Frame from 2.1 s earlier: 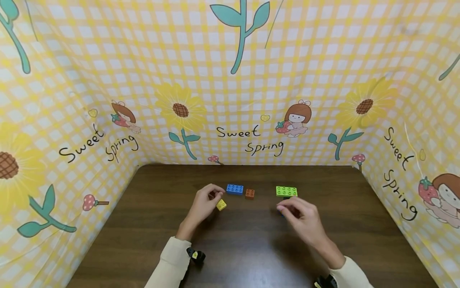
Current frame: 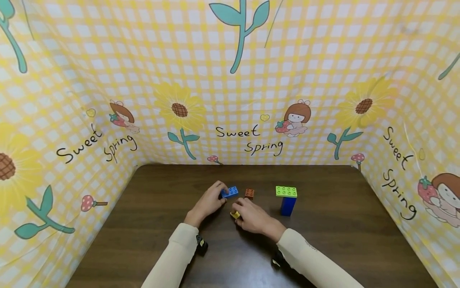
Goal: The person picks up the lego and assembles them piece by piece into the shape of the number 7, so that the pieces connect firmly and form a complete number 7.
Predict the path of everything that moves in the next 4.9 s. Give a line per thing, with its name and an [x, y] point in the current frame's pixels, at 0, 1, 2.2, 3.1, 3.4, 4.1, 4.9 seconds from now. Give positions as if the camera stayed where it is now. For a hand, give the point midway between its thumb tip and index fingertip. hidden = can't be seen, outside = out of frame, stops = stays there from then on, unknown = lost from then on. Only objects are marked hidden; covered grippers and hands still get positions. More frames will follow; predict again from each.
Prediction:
light blue 2x4 lego brick: [229, 192] [230, 193] [236, 189] [243, 182] stops
small yellow lego plate: [236, 214] [240, 216] [243, 208] [245, 194] [245, 191] [240, 188] [240, 186]
left hand: [220, 195] [220, 193] [226, 188] [229, 181] [228, 180] [228, 180] [232, 184]
right hand: [227, 216] [230, 217] [234, 206] [238, 191] [239, 187] stops

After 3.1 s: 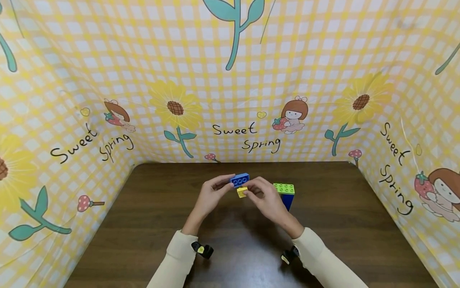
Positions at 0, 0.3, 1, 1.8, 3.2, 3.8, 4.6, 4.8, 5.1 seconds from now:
small yellow lego plate: [242, 192] [242, 189] [237, 186] [238, 184] [242, 184] [242, 185] [238, 186] [240, 188] [240, 189]
left hand: [226, 180] [225, 178] [225, 178] [229, 182] [235, 183] [236, 184] [229, 181] [231, 184] [232, 185]

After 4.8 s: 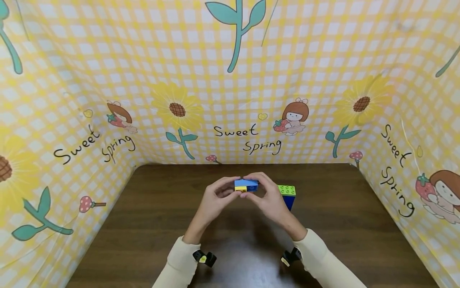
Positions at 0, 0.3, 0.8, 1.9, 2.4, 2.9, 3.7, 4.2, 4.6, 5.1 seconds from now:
dark blue lego column with lime green top plate: [288, 198] [288, 198] [288, 198] [288, 198] [288, 198] [288, 198] [288, 198] [285, 200] [280, 200] [270, 202]
right hand: [235, 185] [237, 186] [236, 187] [239, 182] [239, 185] [258, 182] [279, 189] [279, 191] [275, 191] [264, 193]

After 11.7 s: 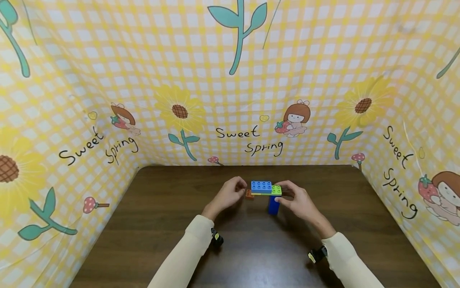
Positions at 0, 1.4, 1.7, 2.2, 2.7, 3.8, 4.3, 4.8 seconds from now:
small orange-brown lego brick: [249, 194] [250, 196] [251, 196] [248, 194] [246, 184] [249, 173] [256, 172] [266, 173]
left hand: [238, 188] [243, 196] [243, 197] [242, 196] [240, 186] [243, 176] [250, 176] [259, 177]

